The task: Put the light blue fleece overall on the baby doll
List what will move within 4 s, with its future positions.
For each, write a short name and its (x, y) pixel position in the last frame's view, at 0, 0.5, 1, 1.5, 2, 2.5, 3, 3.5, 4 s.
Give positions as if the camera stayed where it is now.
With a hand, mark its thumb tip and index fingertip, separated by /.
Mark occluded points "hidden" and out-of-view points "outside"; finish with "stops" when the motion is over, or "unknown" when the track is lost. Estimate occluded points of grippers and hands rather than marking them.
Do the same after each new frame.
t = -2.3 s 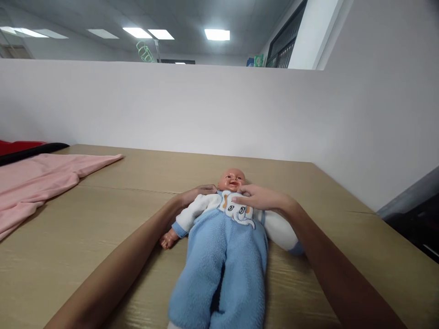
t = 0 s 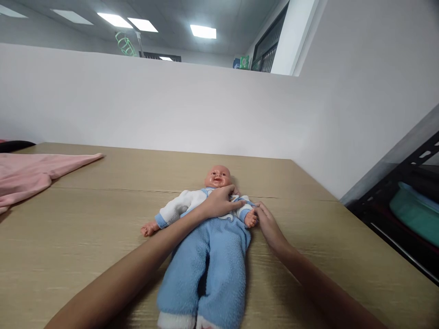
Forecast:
light blue fleece overall: (210, 254) (211, 253) (210, 251) (210, 254) (211, 251) (214, 250) (215, 246) (215, 249) (210, 252)
left hand: (246, 202)/(238, 199) (236, 193)/(236, 189) (230, 193)/(234, 187) (239, 196)/(236, 192) (198, 207)/(199, 205) (184, 206)/(186, 214) (190, 202)/(195, 198) (256, 218)/(258, 200) (239, 186)/(238, 178)

